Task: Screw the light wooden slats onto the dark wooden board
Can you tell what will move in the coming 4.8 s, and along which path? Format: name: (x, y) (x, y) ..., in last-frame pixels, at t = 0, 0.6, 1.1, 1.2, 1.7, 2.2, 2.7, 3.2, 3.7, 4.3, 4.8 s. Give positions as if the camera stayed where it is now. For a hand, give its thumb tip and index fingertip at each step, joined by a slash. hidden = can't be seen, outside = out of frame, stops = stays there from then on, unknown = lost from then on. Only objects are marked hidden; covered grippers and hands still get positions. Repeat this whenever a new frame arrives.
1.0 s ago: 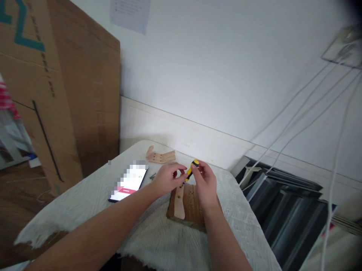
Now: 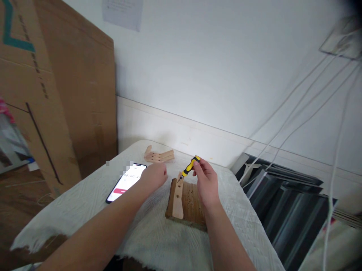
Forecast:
yellow and black screwdriver: (189, 168) (179, 171) (182, 170) (183, 171) (191, 170) (193, 170) stops
left hand: (164, 174)/(164, 177) (154, 179)/(159, 180) (160, 179)/(163, 180) (160, 177)/(166, 179) (172, 177)/(175, 180) (174, 190)/(180, 190) (177, 187)/(171, 194) (173, 193)/(167, 198) (174, 185)/(169, 192) (178, 181)/(173, 188) (186, 190)/(187, 189)
right hand: (195, 162)/(193, 159) (186, 168)/(185, 163) (188, 167)/(187, 162) (190, 167)/(189, 163) (198, 164)/(196, 162) stops

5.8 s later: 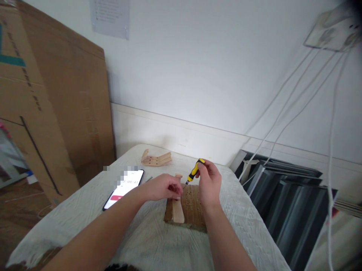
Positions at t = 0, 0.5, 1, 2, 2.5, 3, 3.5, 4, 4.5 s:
yellow and black screwdriver: (195, 171) (192, 173) (186, 177) (184, 176) (184, 174) (181, 174) stops
left hand: (181, 199)/(181, 197) (177, 201)/(179, 199) (176, 202)/(177, 198) (184, 191)/(179, 191) (186, 188)/(178, 189) (184, 186)/(177, 185) stops
right hand: (199, 163)/(198, 162) (196, 166)/(195, 164) (190, 169)/(189, 166) (186, 172)/(184, 167) (184, 172)/(181, 165) (181, 171)/(179, 169) (178, 173)/(183, 169) stops

